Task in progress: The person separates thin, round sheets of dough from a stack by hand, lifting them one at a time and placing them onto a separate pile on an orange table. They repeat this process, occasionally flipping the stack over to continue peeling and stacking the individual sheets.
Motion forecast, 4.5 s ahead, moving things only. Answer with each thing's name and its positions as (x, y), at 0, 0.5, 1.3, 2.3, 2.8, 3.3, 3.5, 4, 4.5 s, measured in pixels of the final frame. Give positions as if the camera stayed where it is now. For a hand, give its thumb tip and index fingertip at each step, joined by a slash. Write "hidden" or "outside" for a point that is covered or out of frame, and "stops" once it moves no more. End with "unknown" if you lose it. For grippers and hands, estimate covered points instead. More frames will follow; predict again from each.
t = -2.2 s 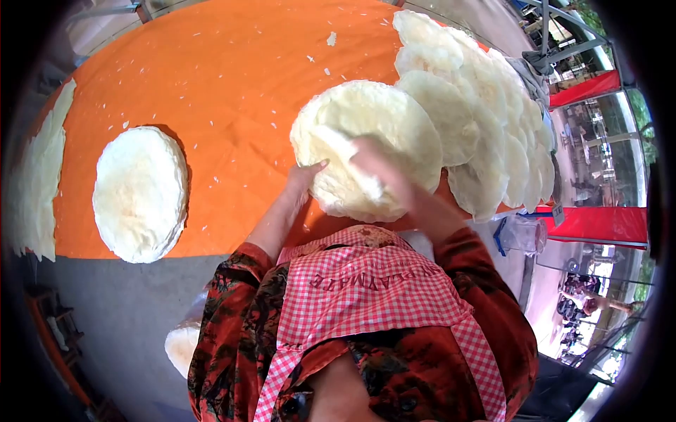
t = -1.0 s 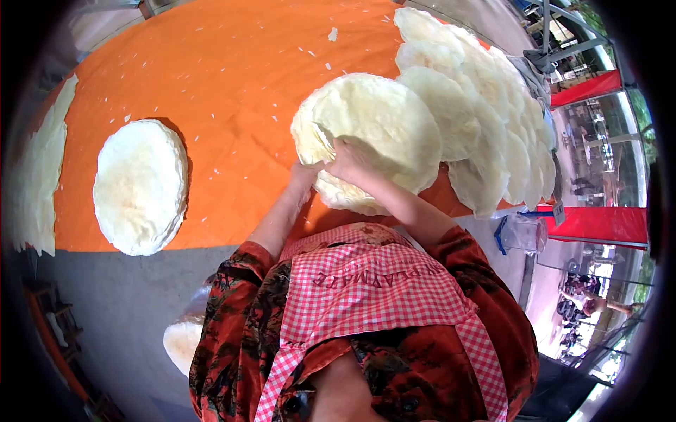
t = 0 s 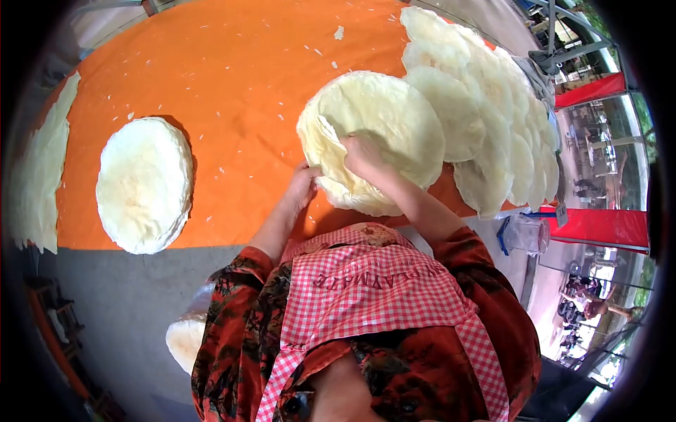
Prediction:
thin round dough sheet: hidden (373, 139) (434, 99) hidden hidden hidden hidden hidden hidden
thin round dough sheet: hidden hidden hidden (373, 143) (413, 120) (379, 143) hidden hidden hidden
thin round dough sheet: hidden hidden hidden hidden hidden hidden (377, 144) (456, 102) (378, 145)
left hand: (321, 171)/(324, 162) (324, 159)/(328, 156) (328, 160)/(327, 155) (328, 159)/(328, 154) (330, 161)/(326, 157) (337, 153)/(334, 151) (334, 157)/(332, 155) (329, 163)/(329, 162) (323, 169)/(327, 162)
right hand: (350, 156)/(341, 147) (338, 157)/(341, 151) (454, 80)/(446, 72) (341, 166)/(345, 152) (420, 113)/(412, 104) (350, 167)/(351, 161) (344, 170)/(345, 164) (484, 77)/(480, 67) (360, 167)/(354, 163)

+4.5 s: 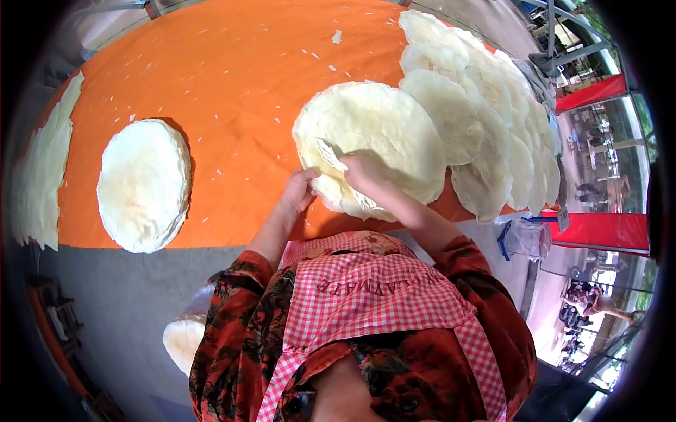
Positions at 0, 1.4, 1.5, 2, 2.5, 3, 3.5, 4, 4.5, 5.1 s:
stack of round dough sheets: hidden (361, 145) (361, 145) (360, 144) (360, 145) (361, 144) (361, 145) (339, 88) (337, 151) (342, 146)
left hand: (318, 172)/(322, 165) (322, 176)/(325, 164) (322, 176)/(324, 164) (322, 175)/(324, 163) (316, 162)/(325, 160) (326, 164)/(324, 158) (325, 163)/(326, 158) (287, 156)/(285, 145) (278, 177)/(298, 166) (275, 176)/(295, 168)
right hand: (354, 170)/(348, 166) (320, 156)/(327, 148) (315, 161)/(326, 148) (320, 157)/(325, 149) (327, 150)/(327, 144) (323, 146)/(331, 139) (329, 137)/(329, 124) (446, 50)/(435, 27) (403, 153)/(402, 142) (300, 198)/(288, 183)

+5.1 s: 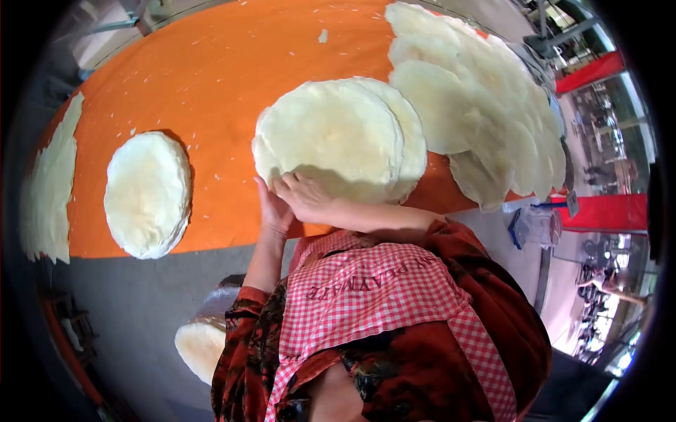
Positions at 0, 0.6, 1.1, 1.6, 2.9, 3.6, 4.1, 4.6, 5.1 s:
stack of round dough sheets: (328, 141) (341, 135) (357, 141) (356, 136) (348, 129) (350, 139) (351, 140) (365, 146) (368, 146)
left hand: (267, 176)/(287, 167) (308, 162)/(306, 154) (331, 184)/(319, 171) (322, 166)/(326, 163) (270, 158)/(308, 145) (320, 172)/(324, 171) (307, 163)/(312, 159) (315, 156)/(314, 152) (326, 159)/(331, 153)
right hand: (293, 196)/(280, 182) (407, 185)/(384, 176) (402, 165)/(404, 147) (418, 160)/(402, 160) (410, 158)/(394, 152) (428, 162)/(404, 153) (407, 171)/(400, 163) (423, 170)/(409, 165) (426, 177)/(419, 167)

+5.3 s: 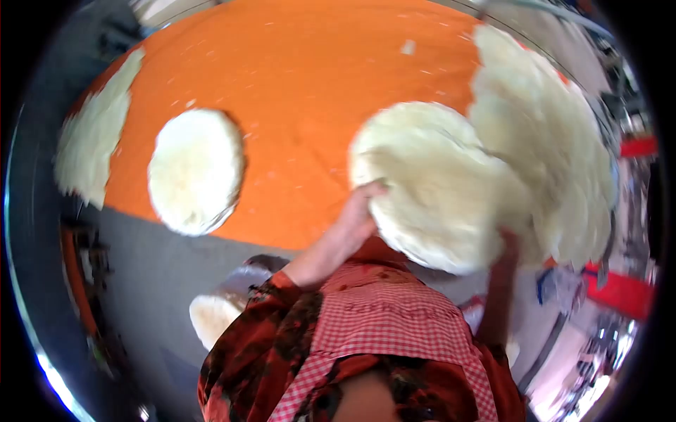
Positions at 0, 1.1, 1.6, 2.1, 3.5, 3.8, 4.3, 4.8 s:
stack of round dough sheets: (438, 200) (183, 177) (176, 178) (193, 172) stops
thin round dough sheet: hidden (409, 169) (409, 169) (409, 169) (423, 172) stops
left hand: (388, 191)/(396, 176) (162, 214)/(163, 208) (166, 209)/(147, 196) (169, 208)/(155, 195) (390, 198)/(388, 202) (395, 201)/(390, 195) (399, 211)/(390, 199) (385, 184)/(386, 185)
right hand: (502, 237)/(500, 226) (207, 173)/(213, 165) (204, 156)/(203, 130) (266, 184)/(270, 162) (399, 209)/(395, 201) (403, 221)/(401, 196) (411, 215)/(406, 200) (401, 189)/(402, 179)

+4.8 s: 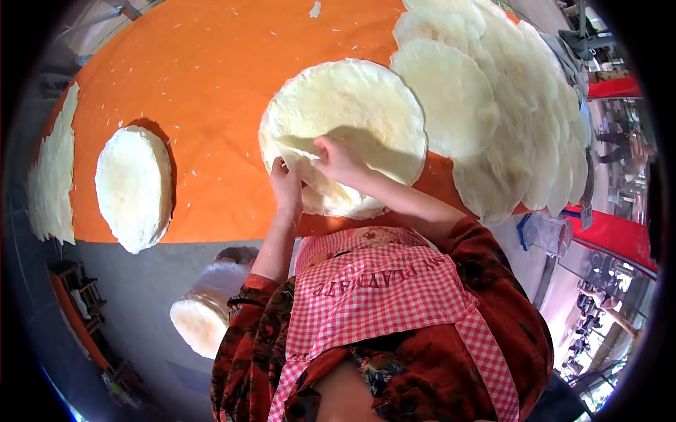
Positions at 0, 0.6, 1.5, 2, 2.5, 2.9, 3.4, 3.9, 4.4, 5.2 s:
thin round dough sheet: (344, 133) (453, 96) hidden hidden hidden hidden hidden hidden hidden hidden
thin round dough sheet: hidden (341, 135) (340, 124) (416, 28) (337, 133) hidden hidden hidden hidden hidden
thin round dough sheet: hidden hidden hidden hidden hidden (331, 138) (331, 137) (442, 77) (327, 142) hidden
left hand: (296, 157)/(298, 158) (287, 160)/(289, 162) (282, 176)/(277, 163) (277, 173)/(273, 168) (281, 181)/(283, 169) (292, 185)/(284, 161) (292, 172)/(287, 159) (287, 176)/(286, 170) (290, 192)/(285, 170) (284, 175)/(285, 165)
right hand: (316, 159)/(317, 147) (497, 58)/(497, 66) (310, 145)/(312, 139) (377, 55)/(374, 40) (302, 160)/(298, 149) (302, 165)/(302, 145) (288, 171)/(297, 155) (488, 53)/(488, 45) (309, 159)/(310, 158) (280, 172)/(290, 158)

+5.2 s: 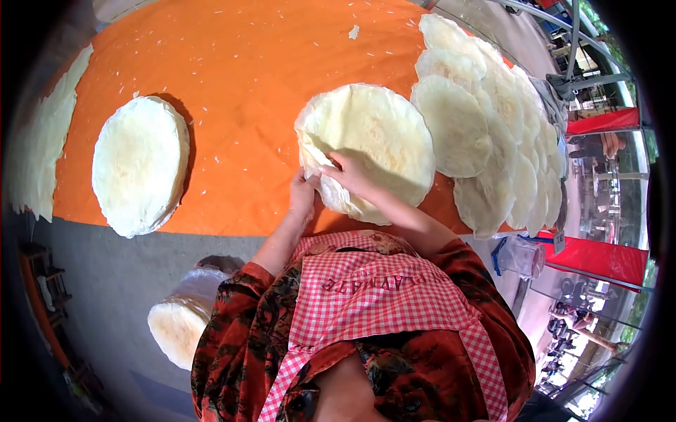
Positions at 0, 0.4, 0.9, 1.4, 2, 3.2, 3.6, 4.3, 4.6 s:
thin round dough sheet: (367, 151) (365, 150) (365, 150) (365, 150) (364, 149) (379, 149) (364, 138) (372, 141) (451, 117)
left hand: (319, 173)/(319, 164) (318, 176)/(321, 168) (313, 169)/(319, 167) (312, 170)/(320, 168) (315, 172)/(321, 170) (324, 176)/(322, 157) (307, 178)/(310, 162) (315, 177)/(302, 158) (318, 177)/(313, 174)
right hand: (320, 168)/(326, 158) (316, 167)/(331, 156) (318, 162)/(331, 158) (315, 169)/(328, 159) (316, 163)/(325, 157) (336, 127)/(335, 125) (316, 138)/(317, 137) (348, 126)/(348, 119) (452, 76)/(443, 64)

